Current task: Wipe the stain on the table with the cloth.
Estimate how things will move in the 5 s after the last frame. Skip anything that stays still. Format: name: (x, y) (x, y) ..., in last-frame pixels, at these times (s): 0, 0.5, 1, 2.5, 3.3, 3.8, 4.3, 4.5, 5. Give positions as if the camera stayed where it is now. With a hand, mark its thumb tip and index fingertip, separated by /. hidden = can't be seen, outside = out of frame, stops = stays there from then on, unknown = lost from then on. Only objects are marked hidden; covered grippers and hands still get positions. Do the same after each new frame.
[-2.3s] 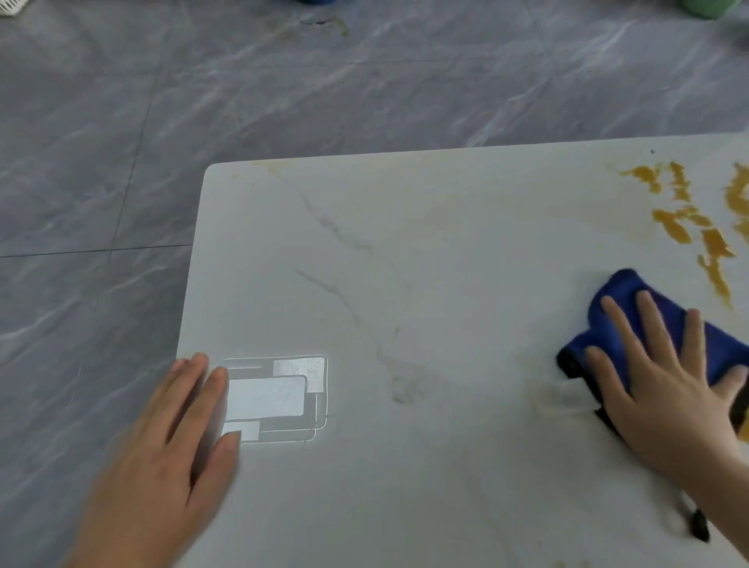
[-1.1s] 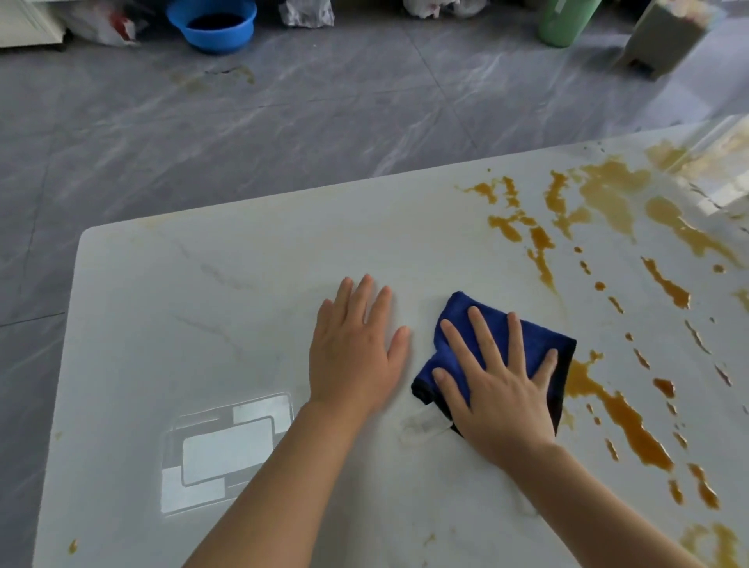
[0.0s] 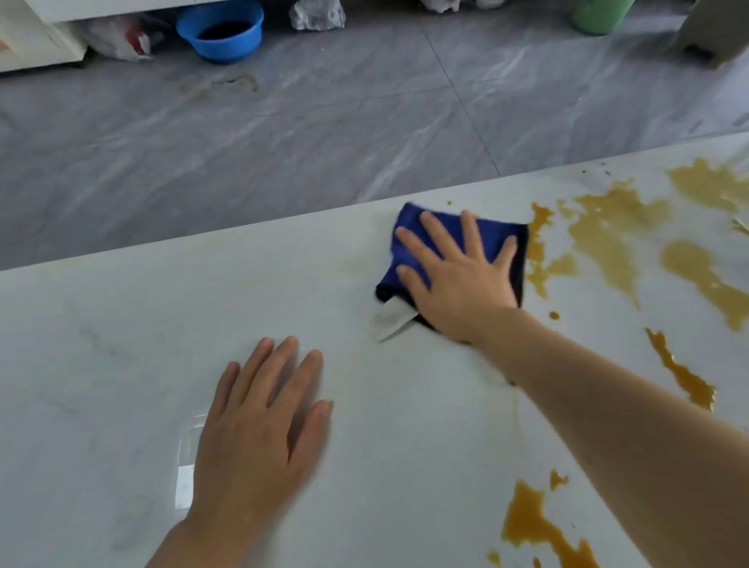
blue cloth with black trim: (454, 267) (415, 239) (481, 264) (650, 274) (702, 220) (645, 278) (564, 386) (493, 330) (442, 484)
left hand: (320, 396)/(312, 360) (327, 391)/(319, 357) (333, 388)/(318, 364) (335, 394)/(311, 359) (322, 408)/(295, 359) (345, 401)/(297, 369) (325, 398)/(312, 356) (321, 401)/(312, 353) (322, 404)/(308, 358)
right hand: (400, 265)/(400, 223) (365, 240)/(361, 202) (423, 269)/(420, 223) (586, 260)/(598, 221) (638, 194)/(649, 169) (582, 269)/(577, 223) (490, 393)/(485, 339) (433, 332)/(428, 279) (371, 525)/(369, 449)

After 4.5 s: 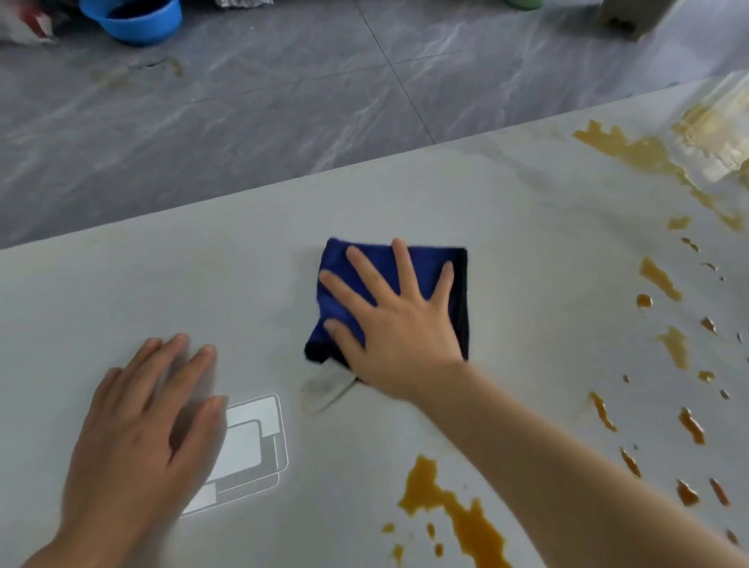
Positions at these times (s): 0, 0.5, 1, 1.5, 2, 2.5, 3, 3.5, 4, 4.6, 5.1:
blue cloth with black trim: (392, 307) (343, 466) (394, 472) (386, 425) (468, 352) (538, 305) (594, 321) (618, 400) (462, 515) (414, 483) outside
left hand: (212, 398)/(208, 349) (211, 401)/(206, 354) (208, 402)/(206, 354) (207, 404)/(206, 352) (210, 397)/(208, 349) (191, 399)/(190, 350) (210, 397)/(206, 350) stops
right hand: (328, 315)/(326, 260) (264, 518)/(271, 441) (311, 506)/(323, 429) (315, 434)/(320, 360) (403, 351)/(403, 293) (476, 303)/(470, 252) (532, 321)/(528, 264) (542, 405)/(533, 343) outside/(375, 481) (344, 510)/(343, 433) outside

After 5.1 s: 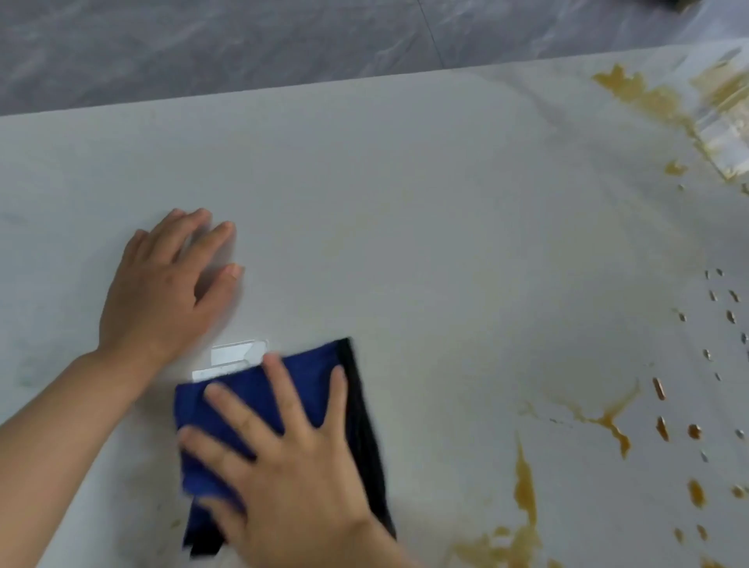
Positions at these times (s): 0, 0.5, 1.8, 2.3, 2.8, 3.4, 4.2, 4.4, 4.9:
blue cloth with black trim: (281, 451) (434, 447) (645, 425) (653, 389) (653, 411) outside outside (516, 521) (495, 533)
left hand: (231, 267)/(224, 228) (232, 268)/(226, 230) (230, 268)/(221, 230) (232, 278)/(218, 237) outside/(288, 540) outside/(264, 535) outside/(267, 538) outside/(266, 532) outside/(265, 533)
right hand: (208, 483)/(204, 416) (358, 475)/(357, 403) (569, 413)/(563, 364) (583, 368)/(587, 320) (606, 413)/(573, 348) outside outside/(353, 560) (434, 519)/(437, 439) (424, 554)/(417, 476)

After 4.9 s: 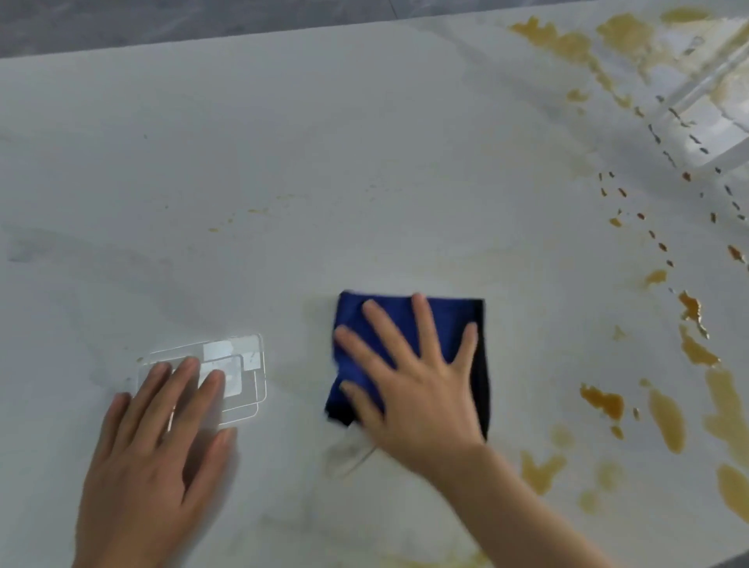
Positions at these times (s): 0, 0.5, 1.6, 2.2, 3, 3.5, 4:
blue cloth with black trim: (411, 367) (481, 413) (621, 373) (430, 433) outside outside outside
left hand: (230, 421)/(220, 375) (228, 423)/(214, 376) (233, 423)/(217, 375) (225, 431)/(214, 373) stops
right hand: (349, 379)/(349, 332) (412, 429)/(410, 377) (554, 367)/(560, 311) (357, 465)/(354, 396) outside outside/(318, 561) outside/(449, 497)

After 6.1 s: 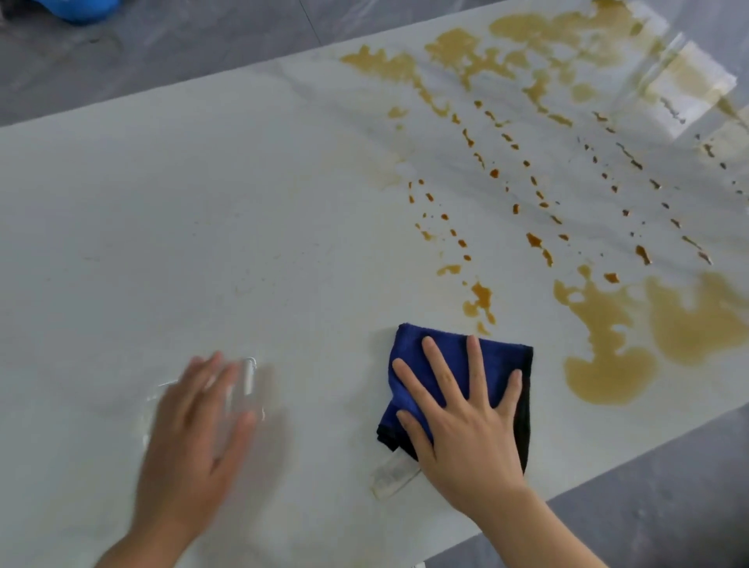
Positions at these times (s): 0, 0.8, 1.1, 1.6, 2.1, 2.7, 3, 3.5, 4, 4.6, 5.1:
blue cloth with black trim: (459, 401) (495, 432) (577, 339) (563, 319) (567, 363) (593, 371) (516, 274) (478, 307) (493, 283) (513, 209) (514, 185)
left hand: (244, 403)/(228, 365) (396, 379)/(373, 350) (399, 375)/(373, 349) (408, 371)/(378, 339) (409, 370)/(381, 337) (402, 371)/(378, 339) (402, 372)/(378, 336) (400, 377)/(376, 341) (396, 379)/(373, 341) (394, 381)/(375, 338) (398, 377)/(378, 338)
right hand: (403, 409)/(405, 372) (423, 450)/(429, 396) (516, 348)/(519, 299) (511, 341)/(497, 301) (511, 398)/(495, 342) (524, 399)/(515, 350) (469, 292)/(456, 258) (429, 332)/(419, 296) (437, 303)/(432, 263) (462, 220)/(464, 183) (464, 198)/(462, 163)

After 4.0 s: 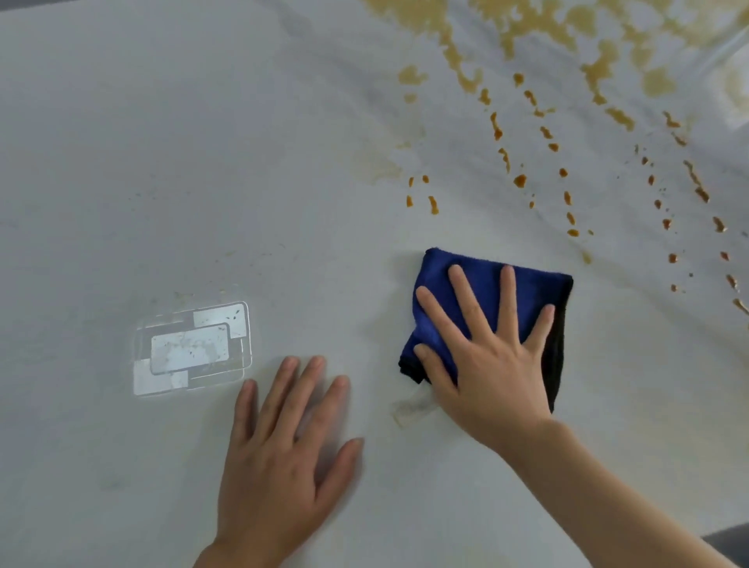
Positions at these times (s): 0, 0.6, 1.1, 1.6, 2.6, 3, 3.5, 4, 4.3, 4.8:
blue cloth with black trim: (489, 330) (533, 237) (542, 205) (567, 237) (446, 230) (499, 194) (548, 195) (551, 185) (551, 185) (422, 202)
left hand: (351, 431)/(335, 374) (348, 433)/(336, 373) (354, 430)/(339, 374) (354, 424)/(338, 375) (356, 424)/(340, 374) (354, 424)/(338, 373) (355, 415)/(339, 374) (323, 182)/(296, 170) (327, 148)/(296, 127) (331, 136)/(296, 137)
right hand: (417, 344)/(420, 288) (466, 242)/(479, 189) (475, 212)/(482, 161) (502, 250)/(509, 191) (382, 256)/(374, 205) (443, 198)/(439, 152) (493, 200)/(499, 149) (489, 199)/(498, 147) (487, 197)/(491, 155) (369, 220)/(360, 192)

